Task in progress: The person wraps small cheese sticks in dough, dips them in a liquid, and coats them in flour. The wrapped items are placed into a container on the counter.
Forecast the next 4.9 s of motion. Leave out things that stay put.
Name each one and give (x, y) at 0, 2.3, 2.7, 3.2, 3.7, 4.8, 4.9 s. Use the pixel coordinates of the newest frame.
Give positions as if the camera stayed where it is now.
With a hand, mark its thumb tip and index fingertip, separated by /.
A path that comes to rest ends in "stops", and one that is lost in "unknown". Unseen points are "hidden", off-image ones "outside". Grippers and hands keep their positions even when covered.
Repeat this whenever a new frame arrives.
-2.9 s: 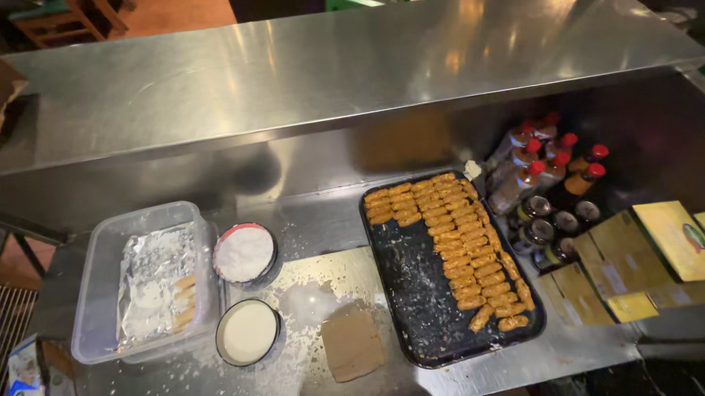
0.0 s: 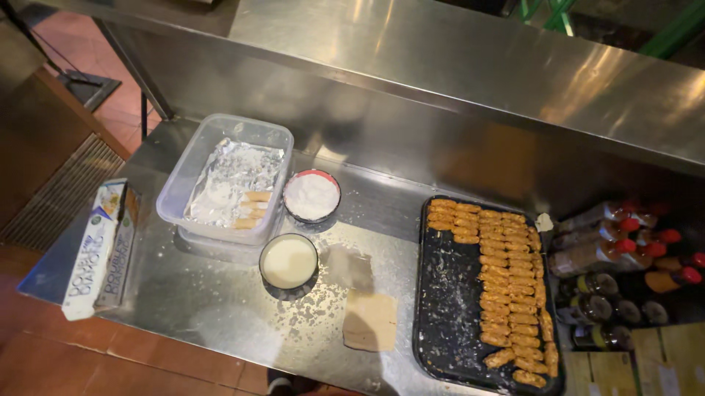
orange cheese stick: (466, 239) (466, 239) (466, 239) (466, 239) (466, 239) (470, 252) (463, 255)

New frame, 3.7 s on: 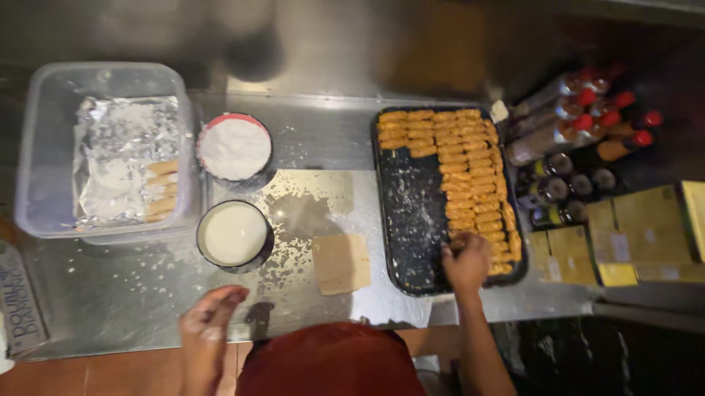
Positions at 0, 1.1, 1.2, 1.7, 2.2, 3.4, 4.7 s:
orange cheese stick: (423, 152) (432, 164) (425, 171) (365, 269) (358, 277) hidden hidden
pale dough wrapper: (342, 263) (342, 263) (342, 263) (340, 265) (340, 265) (334, 269) (335, 243)
left hand: (233, 300)/(240, 294) (289, 371)/(288, 360) (312, 337)/(311, 327) (332, 285)/(330, 283) (339, 284)/(334, 274) (334, 283)/(330, 269) (328, 241)/(330, 237)
right hand: (441, 245)/(462, 232) (433, 174)/(427, 163) (424, 176)/(420, 166) (361, 280)/(362, 269) (358, 277)/(355, 269) (342, 277)/(336, 263) (342, 250)/(338, 235)

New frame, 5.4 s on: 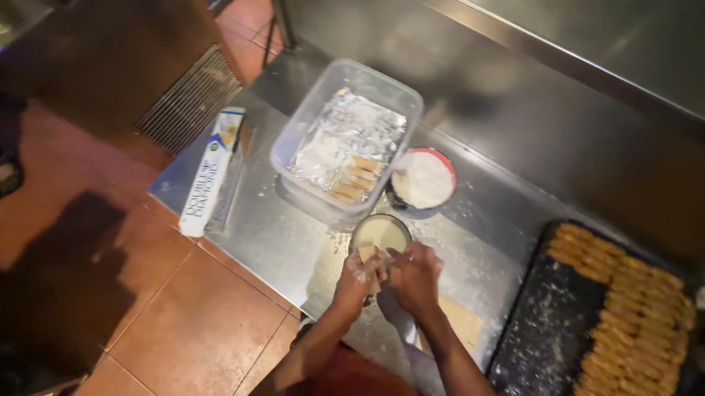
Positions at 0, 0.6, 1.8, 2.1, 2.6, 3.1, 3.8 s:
pale dough wrapper: (370, 264) (377, 267) (378, 243) (387, 244) (411, 253) (362, 254) (383, 288)
left hand: (383, 252)/(383, 258) (396, 278)/(394, 263) (398, 251)/(395, 248) (396, 258)/(402, 248) (430, 259)/(436, 241) (373, 238)/(364, 220) (381, 286)/(406, 229)
right hand: (394, 267)/(391, 258) (395, 297)/(382, 268) (387, 273)/(383, 250) (406, 283)/(398, 247) (421, 264)/(416, 247) (386, 266)/(385, 249) (411, 266)/(408, 254)

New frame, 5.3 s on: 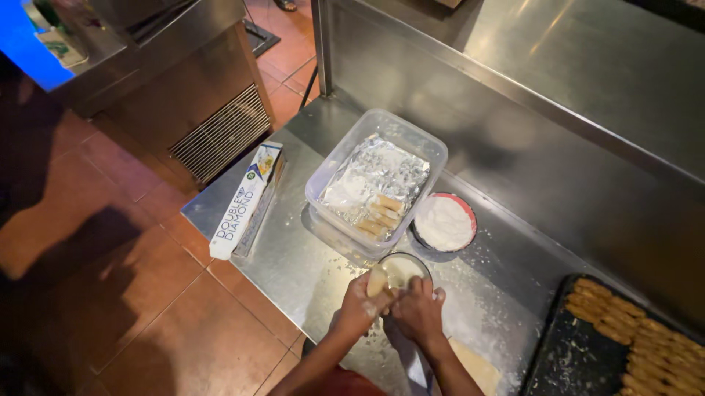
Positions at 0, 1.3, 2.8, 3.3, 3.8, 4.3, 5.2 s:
pale dough wrapper: (377, 286) (438, 312) (435, 297) (432, 301) (418, 300) (447, 249) (460, 199)
left hand: (392, 291)/(393, 284) (448, 325)/(446, 312) (434, 316)/(440, 257) (428, 313)/(440, 258) (421, 285)/(420, 255) (410, 260)/(410, 233) (299, 237)/(305, 234)
right hand: (397, 303)/(399, 298) (450, 344)/(447, 309) (442, 299)/(437, 290) (447, 318)/(437, 299) (405, 327)/(436, 272) (446, 250)/(450, 235) (454, 200)/(473, 185)

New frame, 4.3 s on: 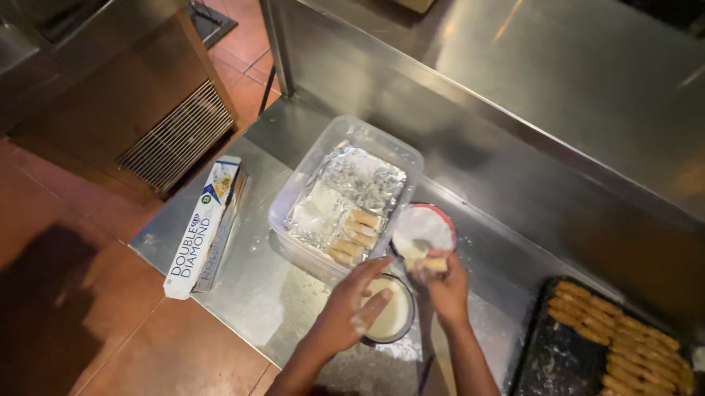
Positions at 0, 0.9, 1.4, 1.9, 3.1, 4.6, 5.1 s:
pale dough wrapper: (425, 265) (439, 212) (367, 207) (360, 212) (373, 209) stops
left hand: (386, 293)/(385, 261) (266, 261)/(272, 257) (307, 213)/(309, 205) (311, 223)/(316, 211) (312, 225)/(319, 212) (327, 332)/(329, 326) outside
right hand: (424, 268)/(428, 250) (431, 215)/(451, 198) (369, 212)/(359, 203) (357, 212)/(340, 195) (349, 263)/(327, 251) outside (569, 392)/(618, 378)

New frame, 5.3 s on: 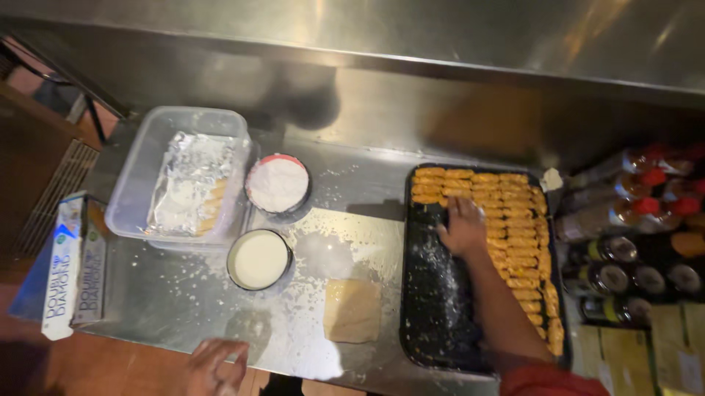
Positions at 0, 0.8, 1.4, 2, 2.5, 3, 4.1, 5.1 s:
orange cheese stick: (453, 201) (397, 328) (372, 335) (365, 331) (362, 344) (344, 323) (349, 328) hidden
left hand: (239, 351)/(241, 341) (328, 329)/(328, 328) (328, 335)/(326, 333) (335, 323)/(334, 321) (333, 338)/(331, 333) (326, 337)/(326, 332) (330, 334)/(328, 319) (339, 314)/(337, 310)
right hand: (438, 225)/(453, 197) (376, 334)/(380, 324) (356, 338)/(358, 332) (350, 339)/(356, 326) (355, 348)/(351, 340) (341, 333)/(333, 310) (342, 338)/(339, 318) (351, 316)/(349, 305)

